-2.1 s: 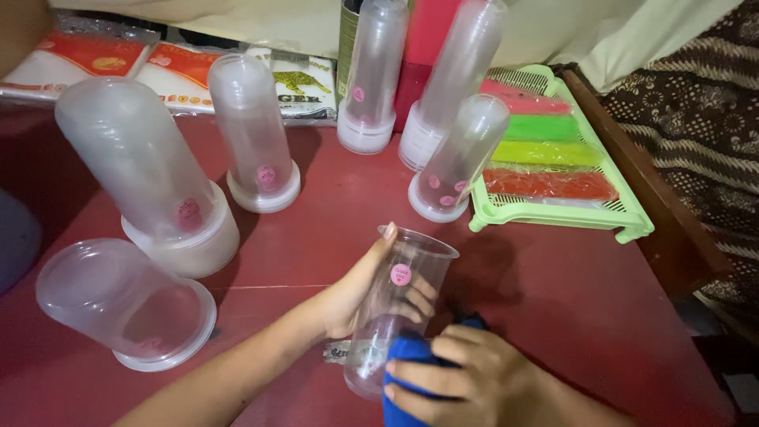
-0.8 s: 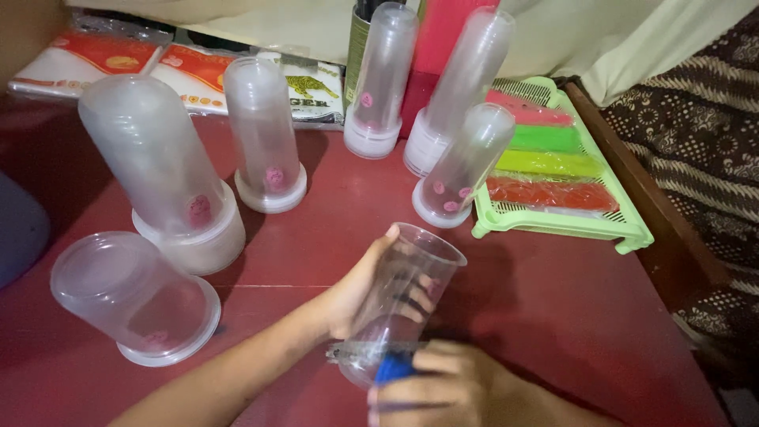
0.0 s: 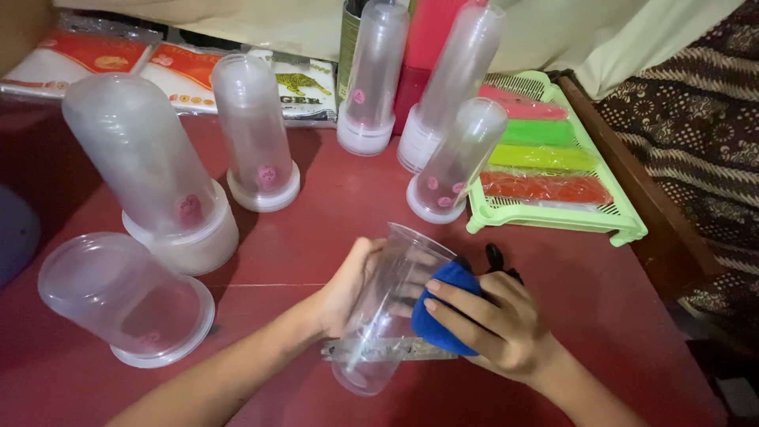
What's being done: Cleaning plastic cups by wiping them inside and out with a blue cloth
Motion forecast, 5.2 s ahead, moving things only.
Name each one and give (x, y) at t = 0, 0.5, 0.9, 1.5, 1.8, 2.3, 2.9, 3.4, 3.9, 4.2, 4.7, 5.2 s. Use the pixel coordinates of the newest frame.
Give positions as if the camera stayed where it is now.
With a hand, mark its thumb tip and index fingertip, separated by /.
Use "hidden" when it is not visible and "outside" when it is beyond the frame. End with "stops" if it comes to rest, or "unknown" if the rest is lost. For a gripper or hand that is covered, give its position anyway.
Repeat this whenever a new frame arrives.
clear plastic cup with pink sticker: (391, 308) (401, 301) (404, 301) (400, 290) (400, 290) (401, 292) (392, 294) (399, 298) (391, 269) (388, 266) (392, 269) (404, 269)
blue cloth: (448, 308) (457, 312) (453, 306) (451, 288) (451, 285) (446, 278) (445, 282) (444, 284) (434, 308) (426, 306) (412, 317) (418, 314)
left hand: (387, 238)/(435, 267) (393, 229)/(442, 282) (404, 240)/(440, 281) (385, 221)/(433, 272) (385, 221)/(428, 260) (399, 230)/(430, 243) (380, 227)/(435, 248) (409, 241)/(446, 252) (368, 212)/(403, 245) (362, 215)/(404, 238) (369, 218)/(413, 254) (373, 216)/(418, 227)
right hand: (437, 325)/(430, 306) (440, 326)/(439, 309) (428, 335)/(440, 302) (454, 301)/(443, 280) (442, 315)/(469, 288) (460, 285)/(437, 278) (461, 285)/(436, 285) (455, 292)/(433, 291) (435, 311)/(427, 315) (438, 323)/(419, 308) (413, 324)/(401, 328) (417, 323)/(406, 322)

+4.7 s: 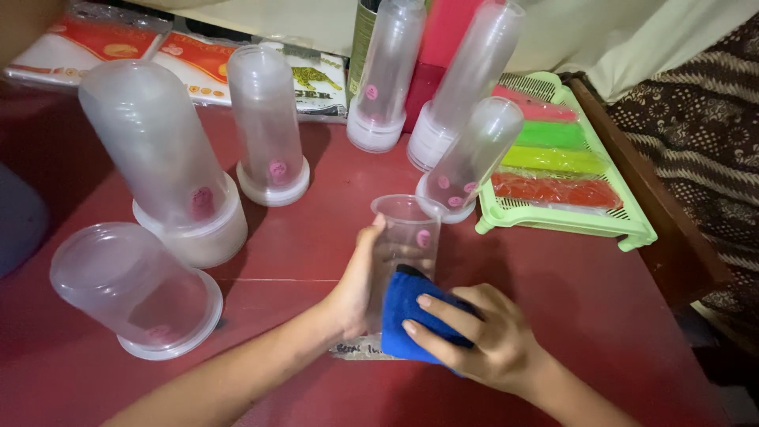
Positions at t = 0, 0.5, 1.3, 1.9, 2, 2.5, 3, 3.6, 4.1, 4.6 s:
clear plastic cup with pink sticker: (400, 267) (413, 267) (410, 262) (408, 265) (403, 261) (407, 261) (405, 259) (396, 259) (420, 283) (421, 274)
blue cloth: (421, 317) (427, 313) (420, 321) (417, 323) (417, 321) (416, 323) (419, 321) (485, 311) (526, 268) (487, 279)
left hand: (378, 215)/(422, 252) (383, 213)/(428, 226) (392, 220)/(429, 252) (401, 222)/(437, 236) (401, 222)/(431, 237) (397, 224)/(433, 236) (402, 228)/(411, 230) (375, 204)/(422, 247) (424, 253)/(441, 242) (423, 253)/(432, 236)
right hand: (421, 323)/(410, 328) (425, 322)/(415, 322) (424, 328)/(405, 333) (414, 326)/(402, 331) (417, 323)/(402, 329) (421, 334)/(399, 337) (421, 325)/(403, 329) (499, 301)/(503, 252) (542, 254)/(567, 219) (505, 284)/(522, 223)

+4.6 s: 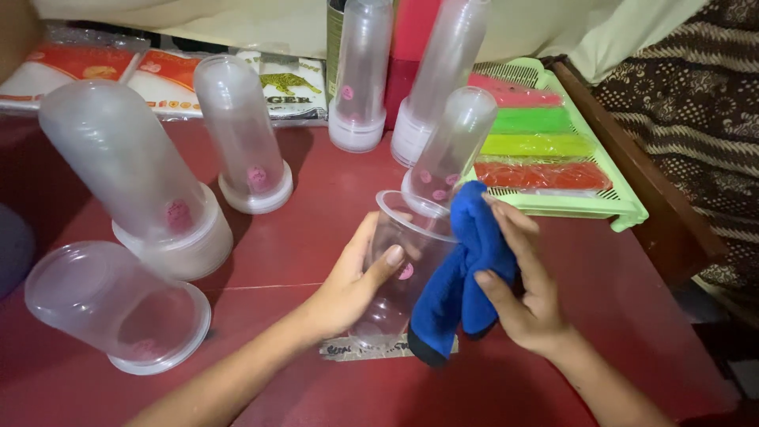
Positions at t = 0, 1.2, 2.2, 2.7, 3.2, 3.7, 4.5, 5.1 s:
clear plastic cup with pink sticker: (401, 270) (414, 287) (416, 293) (409, 295) (417, 317) (406, 318) (357, 233) (350, 233)
blue cloth: (466, 270) (493, 271) (498, 282) (484, 270) (483, 276) (480, 289) (427, 302) (407, 312)
left hand: (399, 249)/(412, 231) (405, 250)/(407, 210) (425, 274)/(411, 221) (383, 227)/(401, 235) (404, 253)/(441, 254) (387, 238)/(435, 257) (293, 197)/(349, 213) (286, 196)/(355, 216)
right hand: (485, 274)/(497, 211) (502, 273)/(512, 217) (511, 298)/(525, 245) (500, 276)/(506, 225) (493, 262)/(496, 215) (499, 285)/(500, 233) (434, 362)/(425, 342) (407, 323)/(385, 330)

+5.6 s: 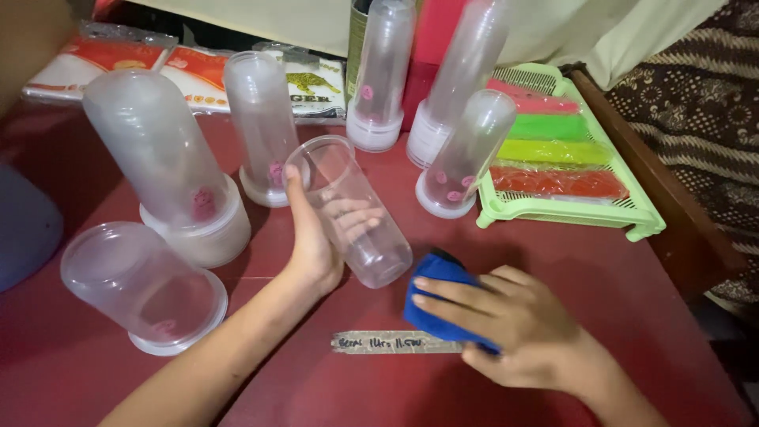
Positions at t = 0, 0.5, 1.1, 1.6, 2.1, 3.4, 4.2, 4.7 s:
clear plastic cup with pink sticker: (350, 211) (346, 204) (355, 208) (395, 259) (437, 217) (422, 229) (414, 220) (421, 230)
blue cloth: (448, 301) (401, 327) (418, 320) stops
left hand: (283, 171)/(342, 185) (280, 163)/(329, 183) (289, 165)/(352, 183) (337, 200)/(413, 220) (403, 233)/(421, 211) (406, 235)/(437, 245) (397, 219)/(402, 214) (402, 225)/(410, 209)
right hand: (463, 337)/(416, 301) (404, 404)/(372, 335) (443, 337)/(422, 346) (433, 320)/(417, 261) (448, 283)/(459, 223) (458, 276)/(428, 274) (431, 297)/(444, 266) (441, 298)/(425, 286)

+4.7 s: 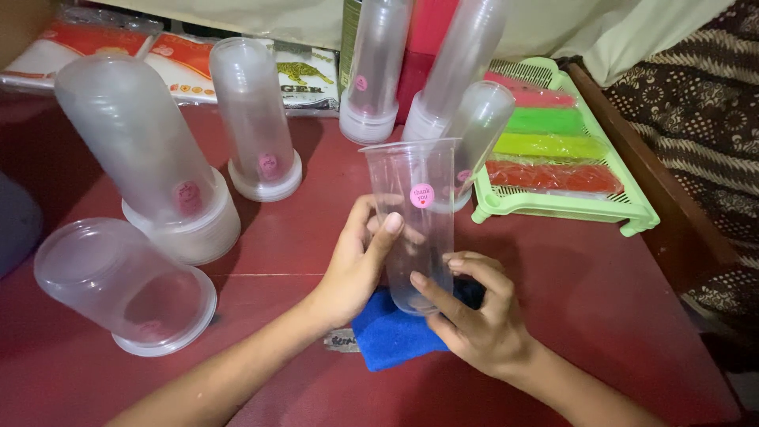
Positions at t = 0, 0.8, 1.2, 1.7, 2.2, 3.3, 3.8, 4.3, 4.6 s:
clear plastic cup with pink sticker: (415, 225) (388, 212) (401, 212) (396, 209) (408, 210) (436, 186) (443, 186) (403, 122) outside
left hand: (395, 220)/(404, 204) (358, 205)/(386, 203) (380, 222)/(394, 198) (374, 219)/(393, 200) (371, 223)/(383, 189) (374, 217)/(392, 170) (390, 226)/(399, 174) (335, 177)/(350, 171) (355, 192)/(328, 166)
right hand: (435, 295)/(419, 283) (411, 289)/(416, 256) (432, 300)/(459, 229) (436, 289)/(458, 221) (447, 273)/(498, 216) (476, 265)/(447, 232) (501, 260)/(443, 235) (486, 135)/(522, 79) outside

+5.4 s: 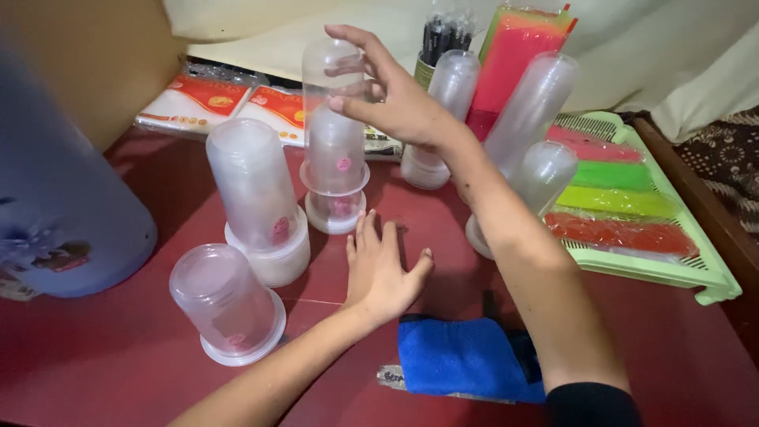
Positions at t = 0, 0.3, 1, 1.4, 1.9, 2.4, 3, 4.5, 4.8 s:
clear plastic cup with pink sticker: (334, 119) (338, 157) (338, 169) stops
short stack of clear cups with pink stickers: (522, 198) (522, 198) (522, 198) (522, 198) (532, 206) (484, 223) (490, 228) (464, 212) (442, 191)
plain clear plastic cup: hidden hidden hidden hidden (537, 201) (493, 218) (499, 224) (738, 154) (687, 209)
left hand: (427, 255)/(403, 234) (429, 255)/(406, 237) (425, 255)/(400, 234) (427, 257)/(409, 240) (465, 284)/(449, 238) (484, 302)/(435, 222) (486, 289)/(434, 223) (420, 243)/(418, 232) (419, 229)/(408, 218)
right hand: (330, 103)/(328, 32) (335, 152)/(333, 90) (328, 169)/(343, 103) (393, 131)/(415, 53) (539, 194)/(574, 139) (532, 171)/(536, 180) (547, 177)/(548, 187) outside outside

